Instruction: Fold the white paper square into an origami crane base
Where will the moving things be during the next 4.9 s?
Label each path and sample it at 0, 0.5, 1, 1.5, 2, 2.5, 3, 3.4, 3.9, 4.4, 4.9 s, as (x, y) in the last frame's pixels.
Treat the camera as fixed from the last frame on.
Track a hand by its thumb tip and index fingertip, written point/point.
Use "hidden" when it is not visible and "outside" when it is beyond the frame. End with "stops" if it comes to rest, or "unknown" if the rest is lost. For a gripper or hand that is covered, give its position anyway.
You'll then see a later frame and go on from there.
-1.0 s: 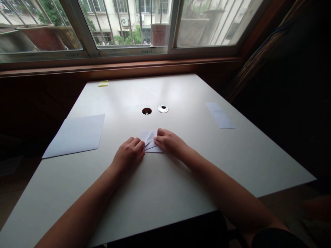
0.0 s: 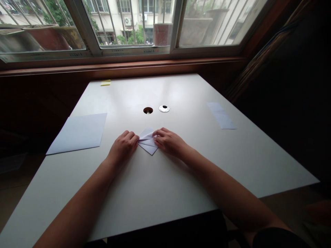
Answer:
folded white origami paper: (148, 141) (146, 141) (150, 142) (154, 142) (153, 142) (152, 142) (154, 144) stops
left hand: (136, 141)/(138, 142) (131, 139)/(134, 138) (139, 147)/(147, 141) (142, 151)/(154, 148) (140, 152)/(150, 153) (136, 149)/(148, 148) (143, 154)/(152, 152) (146, 155)/(154, 152) stops

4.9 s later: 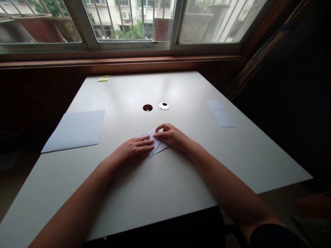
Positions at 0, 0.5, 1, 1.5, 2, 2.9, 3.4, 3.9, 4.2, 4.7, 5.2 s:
folded white origami paper: (156, 143) (156, 141) (156, 140) (152, 139) (155, 143) (156, 143) (147, 137) (147, 138) (147, 138) (144, 141) (142, 141)
left hand: (147, 153)/(156, 148) (145, 152)/(156, 147) (148, 156)/(158, 151) (147, 163)/(160, 160) (144, 153)/(154, 148) (146, 155)/(156, 152) (146, 150)/(153, 144) (144, 145)/(151, 140) (145, 144)/(149, 140) (140, 140)/(140, 139) (138, 139)/(137, 140)
right hand: (158, 138)/(153, 137) (159, 137)/(153, 135) (160, 135)/(153, 134) (159, 135)/(152, 135) (159, 136)/(151, 136) (158, 137)/(152, 136) (159, 134)/(156, 134) (155, 142)/(153, 141) (154, 143)/(154, 142) (154, 143)/(155, 143) (153, 144)/(146, 141)

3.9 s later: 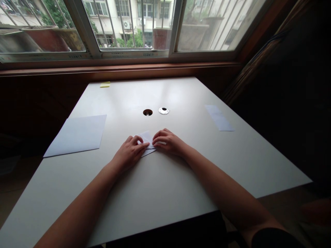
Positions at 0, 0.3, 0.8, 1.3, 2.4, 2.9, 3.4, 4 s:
left hand: (145, 149)/(151, 144) (145, 149)/(150, 144) (141, 145)/(141, 144) (139, 143)/(138, 145) (142, 149)/(149, 144) (144, 150)/(149, 144) (141, 150)/(148, 144) (138, 145)/(145, 139)

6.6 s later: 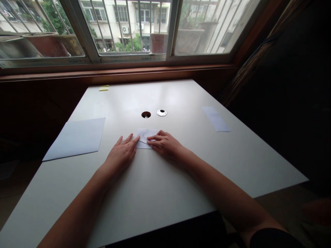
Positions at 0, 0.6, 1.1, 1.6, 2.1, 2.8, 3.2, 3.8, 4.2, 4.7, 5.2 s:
folded white origami paper: (145, 139) (144, 144) (146, 146) (145, 145) (144, 145) (144, 148) (144, 149) (144, 147) stops
left hand: (136, 148)/(140, 137) (137, 146)/(140, 140) (140, 151)/(145, 144) (140, 149)/(144, 143) (138, 146)/(142, 143) (140, 148)/(143, 146) (139, 149)/(143, 146) (137, 147)/(142, 144) (136, 146)/(143, 140) (142, 151)/(148, 144) (140, 149)/(146, 143)
right hand: (152, 147)/(146, 144) (154, 147)/(147, 147) (155, 145)/(149, 142) (154, 144)/(150, 140) (153, 144)/(151, 144) (149, 147)/(147, 147) (153, 146)/(150, 147) (157, 142)/(156, 142) (156, 143)/(155, 141) (156, 142)/(154, 142) (155, 146)/(154, 144)

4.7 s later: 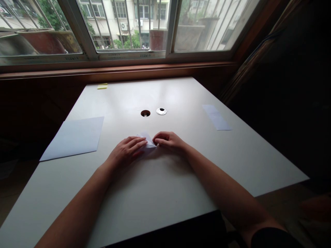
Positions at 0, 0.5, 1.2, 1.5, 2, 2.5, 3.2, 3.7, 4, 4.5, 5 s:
folded white origami paper: (147, 144) (145, 145) (143, 144) (142, 142) (141, 146) (141, 150) stops
left hand: (142, 151)/(148, 143) (140, 149)/(146, 143) (137, 147)/(144, 143) (141, 149)/(144, 144) (139, 148)/(144, 146) (138, 148)/(143, 148) stops
right hand: (156, 142)/(154, 142) (156, 145)/(154, 143) (154, 146)/(153, 145) (153, 147)/(152, 146) (153, 147)/(151, 147) (150, 147)/(154, 149) (150, 147)/(154, 150) (152, 146)/(155, 150) (155, 144)/(158, 148) (150, 147)/(153, 149) (152, 147)/(154, 149)

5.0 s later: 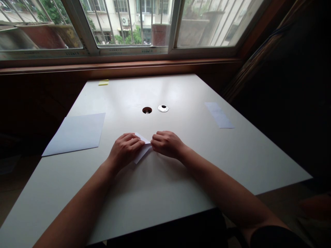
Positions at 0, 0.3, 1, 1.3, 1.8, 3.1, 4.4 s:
left hand: (141, 145)/(145, 144) (142, 147)/(146, 145) (143, 146)/(148, 142) (142, 145)/(144, 138) (135, 139)/(131, 131) (144, 148)/(145, 138) (141, 145)/(143, 141)
right hand: (154, 143)/(156, 146) (157, 140)/(157, 142) (154, 150)/(153, 149) (154, 150)/(153, 149) (152, 154)/(146, 149) (152, 150)/(147, 148) (156, 150)/(153, 152)

